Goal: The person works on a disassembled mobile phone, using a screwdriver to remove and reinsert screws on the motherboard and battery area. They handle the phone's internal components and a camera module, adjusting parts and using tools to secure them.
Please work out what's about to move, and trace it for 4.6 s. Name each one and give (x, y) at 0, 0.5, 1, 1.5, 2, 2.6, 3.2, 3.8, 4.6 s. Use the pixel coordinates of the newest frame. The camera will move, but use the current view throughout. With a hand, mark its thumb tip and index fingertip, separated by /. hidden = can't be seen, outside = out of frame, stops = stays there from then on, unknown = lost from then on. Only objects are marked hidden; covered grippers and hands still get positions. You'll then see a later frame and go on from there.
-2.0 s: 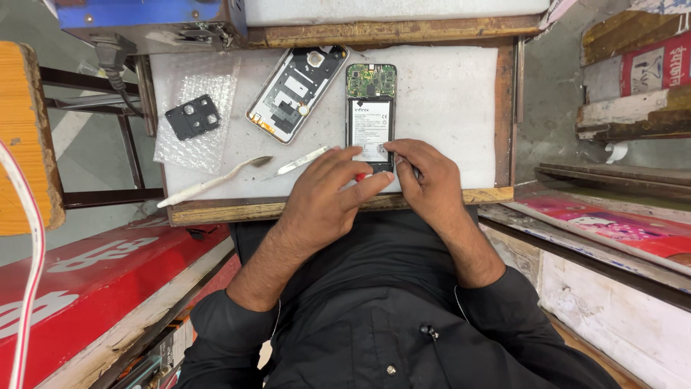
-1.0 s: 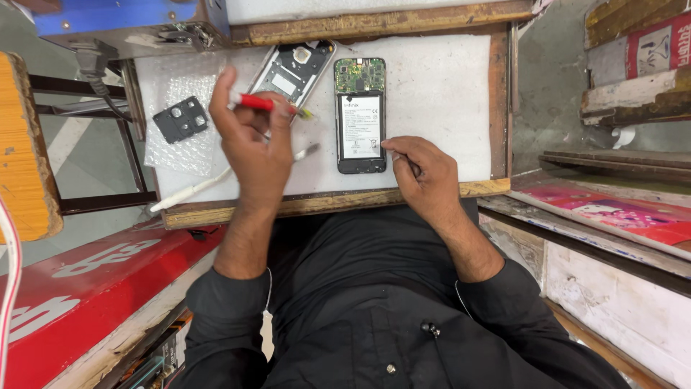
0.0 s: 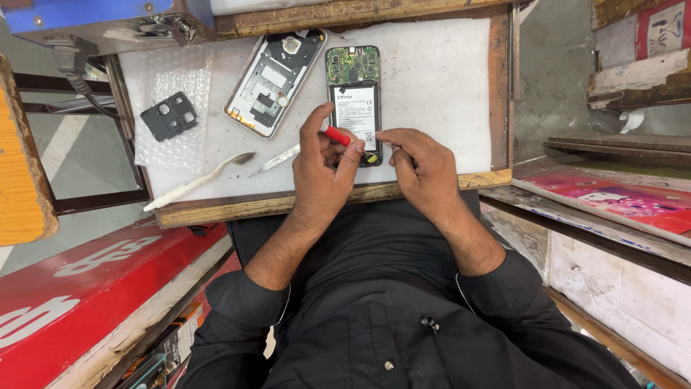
red-handled screwdriver: (348, 143) (374, 160) hidden hidden hidden hidden hidden hidden hidden
left hand: (358, 143)/(328, 106) (379, 166)/(398, 147) (396, 163)/(426, 145) (386, 170)/(424, 151) (384, 171)/(420, 152) (382, 163)/(423, 141) (404, 158)/(423, 135) (394, 163)/(432, 146) (401, 177)/(425, 158)
right hand: (401, 148)/(382, 135) (393, 148)/(384, 134) (407, 144)/(397, 123) (388, 251)/(373, 230) (356, 218)/(359, 194) (350, 151)/(351, 109) (350, 157)/(350, 117) (393, 131)/(360, 122) (386, 142)/(383, 125)

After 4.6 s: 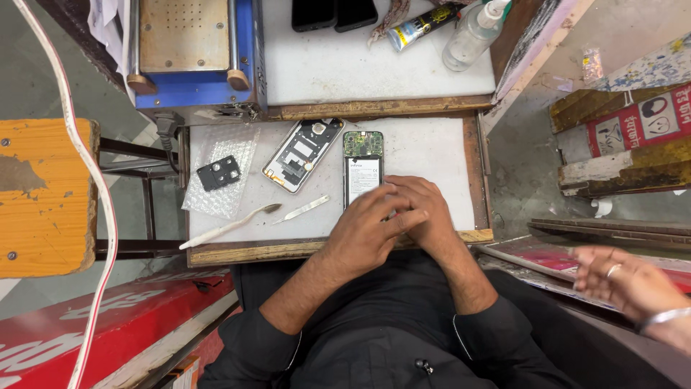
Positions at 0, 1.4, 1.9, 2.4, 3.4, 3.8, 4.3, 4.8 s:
red-handled screwdriver: hidden (281, 129) (340, 193) (353, 194) (367, 209) (318, 212) (343, 213) (349, 219)
left hand: (400, 234)/(419, 216) (290, 119)/(262, 86) (352, 192)/(322, 165) (365, 195)/(334, 168) (386, 214)/(363, 194) (331, 211)/(304, 193) (356, 213)/(335, 194) (362, 220)/(345, 202)
right hand: (387, 207)/(385, 193) (397, 206)/(379, 193) (382, 217)/(381, 197) (382, 218)/(385, 211) (379, 222)/(381, 200) (389, 211)/(380, 198) (396, 211)/(380, 199) (396, 212)/(379, 200)

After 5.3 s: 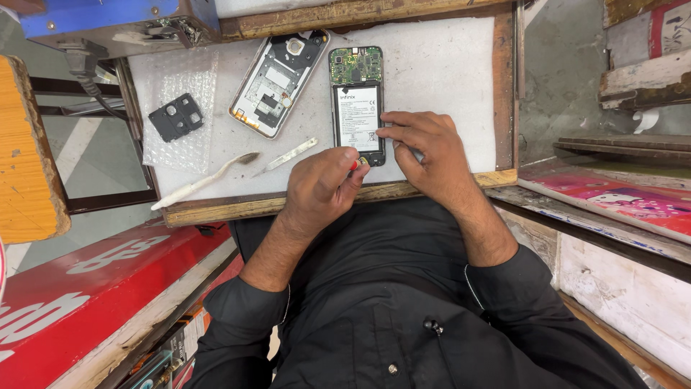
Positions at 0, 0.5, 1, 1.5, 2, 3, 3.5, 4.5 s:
red-handled screwdriver: (355, 164) hidden hidden hidden hidden (217, 81) (228, 104) (199, 82)
left hand: (369, 166)/(353, 150) (370, 169)/(397, 147) (372, 170)/(398, 147) (381, 172)/(403, 145) (380, 170)/(396, 144) (232, 65)/(165, 25) (244, 104)/(182, 76) (214, 77)/(204, 60)

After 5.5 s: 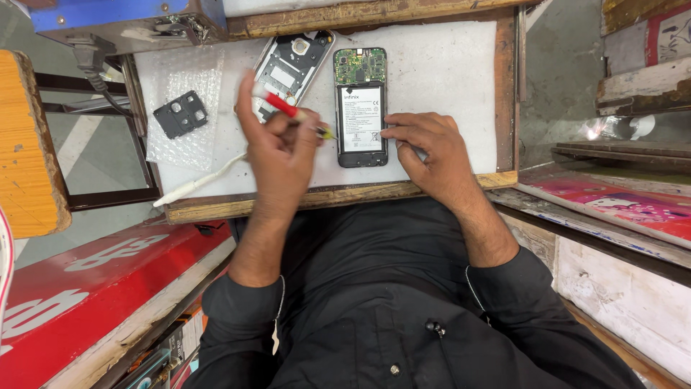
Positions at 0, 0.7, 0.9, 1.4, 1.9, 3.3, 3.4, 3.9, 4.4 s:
red-handled screwdriver: (293, 112) (349, 124) (353, 126) (351, 125) (347, 128) (363, 138) (364, 136) (362, 148) (376, 152)
left hand: (308, 118)/(249, 78) (368, 129)/(326, 84) (371, 132)/(331, 86) (369, 131)/(328, 87) (364, 133)/(320, 96) (391, 145)/(351, 113) (391, 143)/(351, 111) (384, 149)/(354, 124) (394, 153)/(379, 130)
right hand: (405, 147)/(386, 137) (404, 143)/(384, 126) (405, 143)/(385, 127) (404, 145)/(385, 129) (386, 157)/(392, 149) (390, 156)/(396, 151) (390, 154)/(398, 150) (390, 166)/(378, 133) (406, 147)/(382, 125)

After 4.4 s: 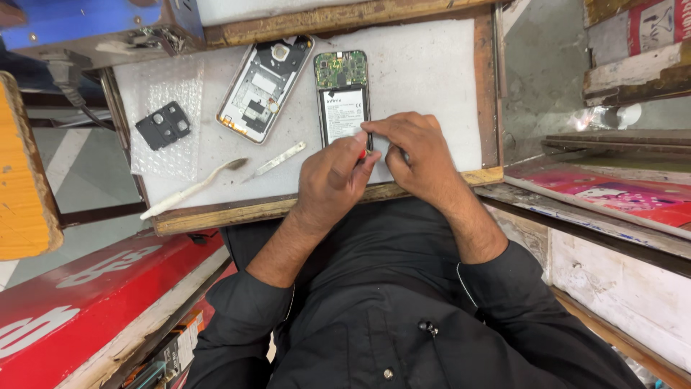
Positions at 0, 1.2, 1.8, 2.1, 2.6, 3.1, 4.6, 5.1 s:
red-handled screwdriver: (362, 155) hidden hidden (366, 148) (373, 150) (387, 154) (410, 87) (430, 69)
left hand: (380, 154)/(362, 132) (384, 161)/(410, 140) (384, 156)/(408, 132) (391, 156)/(416, 136) (387, 163)/(415, 143) (392, 166)/(420, 151) (322, 150)/(300, 121) (339, 172)/(342, 153)
right hand: (393, 148)/(367, 126) (393, 154)/(376, 127) (386, 148)/(380, 122) (390, 144)/(379, 125) (393, 148)/(377, 125) (384, 150)/(377, 127) (435, 116)/(442, 110) (422, 127)/(426, 106)

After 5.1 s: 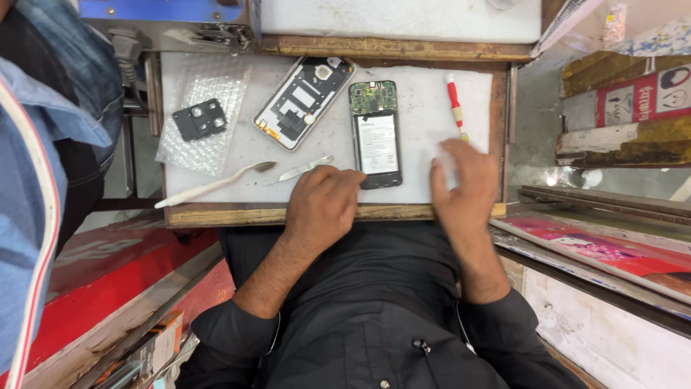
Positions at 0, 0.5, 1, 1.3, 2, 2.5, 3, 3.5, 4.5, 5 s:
opened phone with exposed battery and board: (376, 134) (379, 134) (392, 160) stops
small black plastic motherboard cover: (200, 120) (200, 120) (201, 119) (207, 117) (222, 133) (222, 133) (222, 133) (223, 133) (314, 171) (314, 171)
metal tweezers: (303, 169) (303, 169) (303, 169) (303, 169) (303, 169) (310, 169) (367, 91) (354, 96) stops
left hand: (354, 190)/(361, 173) (337, 184)/(342, 173) (210, 147)/(192, 116) (216, 135)/(194, 105) (218, 142)/(204, 115) (302, 175)/(296, 173) (350, 112)/(351, 95) (234, 158)/(202, 114) (306, 118)/(305, 100) (295, 120)/(289, 118)
right hand: (436, 161)/(444, 142) (374, 179)/(384, 133) (424, 194)/(397, 157) (409, 193)/(385, 165) (388, 191)/(392, 159) (390, 184)/(393, 149) (394, 183)/(396, 152) (391, 186)/(392, 156) unknown

